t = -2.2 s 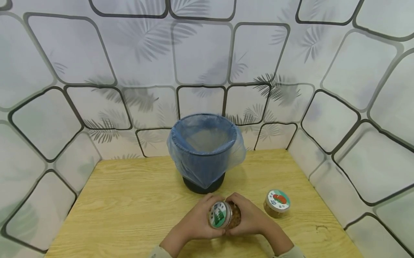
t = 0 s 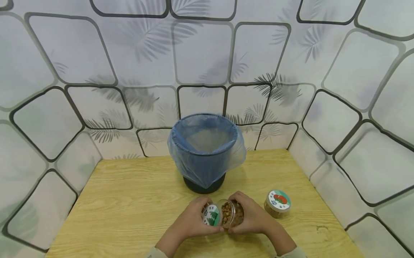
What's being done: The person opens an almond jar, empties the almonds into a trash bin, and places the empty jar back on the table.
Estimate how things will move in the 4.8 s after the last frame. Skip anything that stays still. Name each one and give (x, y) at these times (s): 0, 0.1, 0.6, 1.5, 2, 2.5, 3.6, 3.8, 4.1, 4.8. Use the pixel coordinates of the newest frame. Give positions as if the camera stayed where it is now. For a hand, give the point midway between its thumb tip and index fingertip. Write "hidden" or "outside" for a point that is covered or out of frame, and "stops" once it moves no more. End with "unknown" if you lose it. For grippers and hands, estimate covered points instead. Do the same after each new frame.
round jar lid with green tree label: (211, 216) (211, 216) (208, 216) (204, 218) (204, 221) (204, 223) stops
left hand: (219, 217) (218, 217) (214, 217) (208, 220) (209, 223) (209, 214) (195, 186) (191, 182) (186, 176) (183, 164)

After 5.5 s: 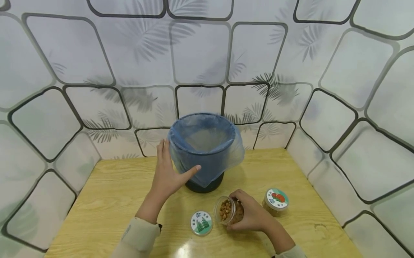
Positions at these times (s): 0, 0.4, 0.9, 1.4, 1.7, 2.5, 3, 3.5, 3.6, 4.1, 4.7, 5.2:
clear plastic almond jar: (229, 211) (230, 211) (229, 211) (230, 211) (229, 210) (229, 210) (230, 209) (236, 198) (238, 195) (243, 182) (246, 174) (251, 163)
left hand: (183, 151) (184, 147) (187, 139) (189, 132) (194, 129) (200, 130) (202, 133) unknown
right hand: (226, 213) (227, 213) (227, 213) (227, 213) (227, 213) (227, 213) (227, 211) (233, 198) (235, 195) (240, 184) (244, 174) (248, 161)

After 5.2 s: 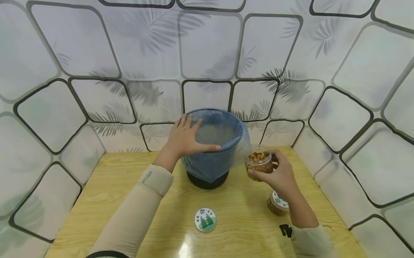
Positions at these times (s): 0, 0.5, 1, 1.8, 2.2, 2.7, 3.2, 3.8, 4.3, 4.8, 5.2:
clear plastic almond jar: (259, 162) (260, 152) (256, 144) (254, 136) (254, 129) (253, 123) (253, 120) (247, 118) (245, 117) (241, 117) (241, 117)
right hand: (256, 160) (257, 150) (254, 143) (252, 136) (253, 129) (252, 124) (252, 122) (247, 120) (245, 118) stops

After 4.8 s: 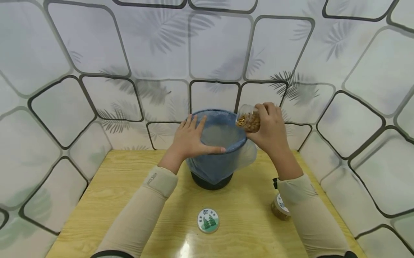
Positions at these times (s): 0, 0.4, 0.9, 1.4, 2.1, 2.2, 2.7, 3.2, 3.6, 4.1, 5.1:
clear plastic almond jar: (248, 119) (248, 118) (249, 118) (247, 117) (246, 117) (246, 117) (244, 117) (241, 117) (241, 118) (239, 119) (237, 119)
right hand: (250, 120) (250, 119) (250, 117) (248, 118) (248, 117) (248, 117) (246, 116) (244, 116) (243, 116) (242, 117) (240, 118)

